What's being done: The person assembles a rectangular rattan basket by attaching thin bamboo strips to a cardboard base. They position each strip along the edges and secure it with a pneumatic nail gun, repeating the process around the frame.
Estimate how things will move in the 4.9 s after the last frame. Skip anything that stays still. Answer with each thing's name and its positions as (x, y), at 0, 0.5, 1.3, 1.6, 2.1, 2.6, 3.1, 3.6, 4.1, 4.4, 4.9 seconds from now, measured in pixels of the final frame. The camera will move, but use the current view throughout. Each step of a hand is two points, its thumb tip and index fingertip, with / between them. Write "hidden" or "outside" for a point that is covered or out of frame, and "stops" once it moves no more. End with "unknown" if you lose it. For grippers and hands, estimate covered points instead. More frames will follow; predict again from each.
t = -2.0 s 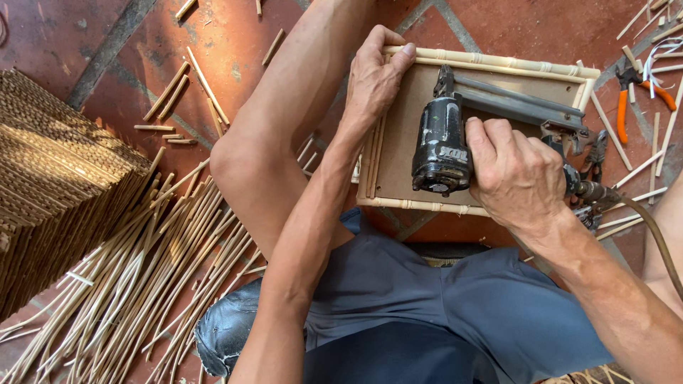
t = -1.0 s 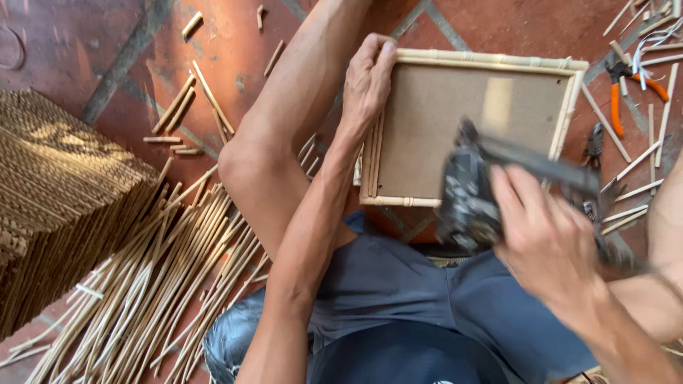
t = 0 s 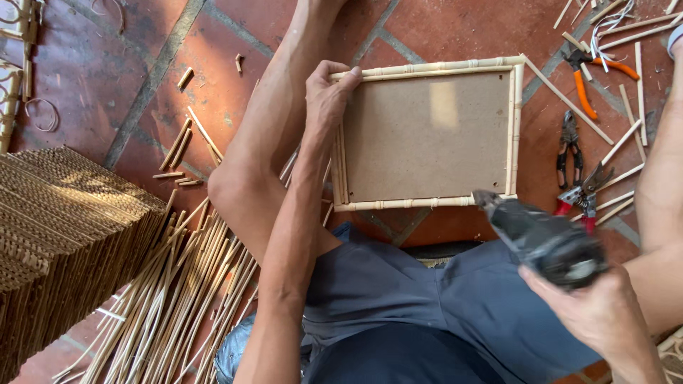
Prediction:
black pneumatic nail gun: (550, 247) (410, 131) (395, 133) (466, 202) (573, 304) (556, 300) (557, 301) (557, 230) (531, 229) (544, 219) (544, 219)
rectangular rattan basket with cardboard base: (427, 133) (432, 134) (437, 134) (435, 136) (457, 169) (454, 191) (446, 168) (425, 86) (427, 125) (432, 108) (430, 103)
left hand: (358, 69)/(350, 75) (365, 70)/(358, 76) (369, 71)/(359, 76) (363, 68)/(360, 79) (363, 132)/(369, 135) (362, 172)/(369, 160) (361, 163)/(368, 138) (398, 172)/(383, 150) (368, 199)/(386, 181) (373, 182)/(373, 164) (374, 47)/(363, 11)
right hand: (526, 276)/(538, 240) (423, 146)/(411, 120) (414, 145)/(403, 119) (491, 233)/(492, 186) (580, 311)/(572, 297) (561, 297)/(551, 282) (562, 295)/(548, 284) (554, 217)/(545, 214) (529, 199)/(539, 209) (444, 215)/(440, 209) (444, 185)/(436, 189)

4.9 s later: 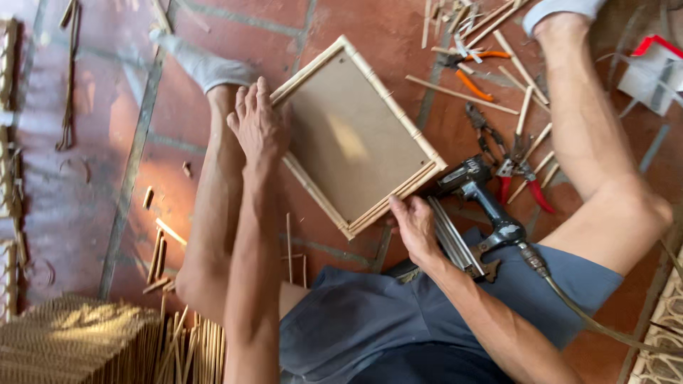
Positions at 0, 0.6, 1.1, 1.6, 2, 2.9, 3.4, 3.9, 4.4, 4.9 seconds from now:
black pneumatic nail gun: (477, 213) (477, 213) (477, 213) (477, 213) (477, 213) (477, 213) (477, 213) (477, 213) (489, 183) (405, 41)
rectangular rattan basket with cardboard base: (350, 137) (330, 177) (343, 160) (357, 161) (345, 171) (346, 169) (347, 163) (350, 172) (341, 166) (344, 170)
thin bamboo strip: (462, 95) (452, 91) (365, 107) (330, 110) (327, 115) (323, 116) (320, 111) (324, 118) stops
left hand: (286, 113)/(266, 91) (288, 205)/(271, 194) (361, 133)/(359, 111) (338, 122)/(342, 107) (329, 122)/(334, 110) (338, 118)/(334, 116) (337, 111)/(330, 106) (349, 117)/(343, 113) (346, 114)/(348, 97) (346, 122)/(365, 105)
right hand: (393, 198)/(392, 203) (485, 108)/(484, 99) (440, 98)/(432, 97) (405, 88)/(403, 85) (403, 95)/(402, 85) (399, 91)/(399, 80) (350, 120)/(358, 141) (466, 84)/(466, 89) (497, 184)/(498, 183) (455, 98)/(464, 65)

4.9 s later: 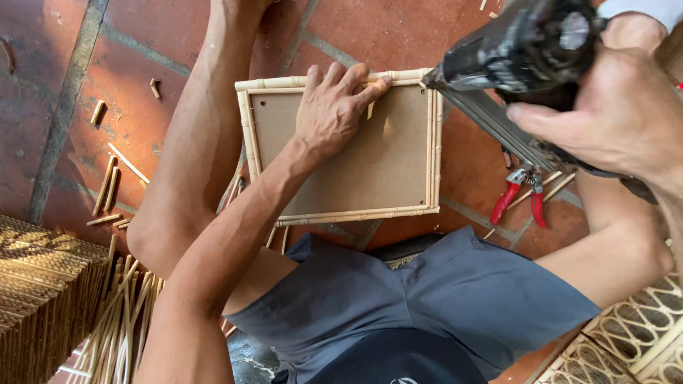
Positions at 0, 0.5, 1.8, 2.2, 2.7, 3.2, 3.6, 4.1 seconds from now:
black pneumatic nail gun: (523, 80) (466, 66) (450, 135) (452, 137) (427, 139) (402, 135) (356, 144) (322, 146)
rectangular rattan basket with cardboard base: (344, 147) (347, 145) (351, 146) (346, 146) (351, 145) (353, 141) (359, 139) (359, 136)
thin bamboo strip: (341, 87) (342, 85) (344, 85) (344, 85) (346, 84) (347, 81) (349, 75) (351, 74)
left hand: (360, 94)/(386, 78) (370, 97)/(392, 77) (372, 95)/(394, 74) (371, 94)/(394, 73) (355, 81)/(369, 52) (359, 74)/(363, 58) (299, 83)/(310, 80) (304, 79)/(308, 71)
right hand: (501, 117)/(524, 79) (496, 98)/(518, 75) (478, 144)/(468, 128) (475, 149)/(463, 130) (449, 150)/(437, 130) (432, 149)/(418, 126) (404, 147)/(387, 125) (383, 148)/(366, 125)

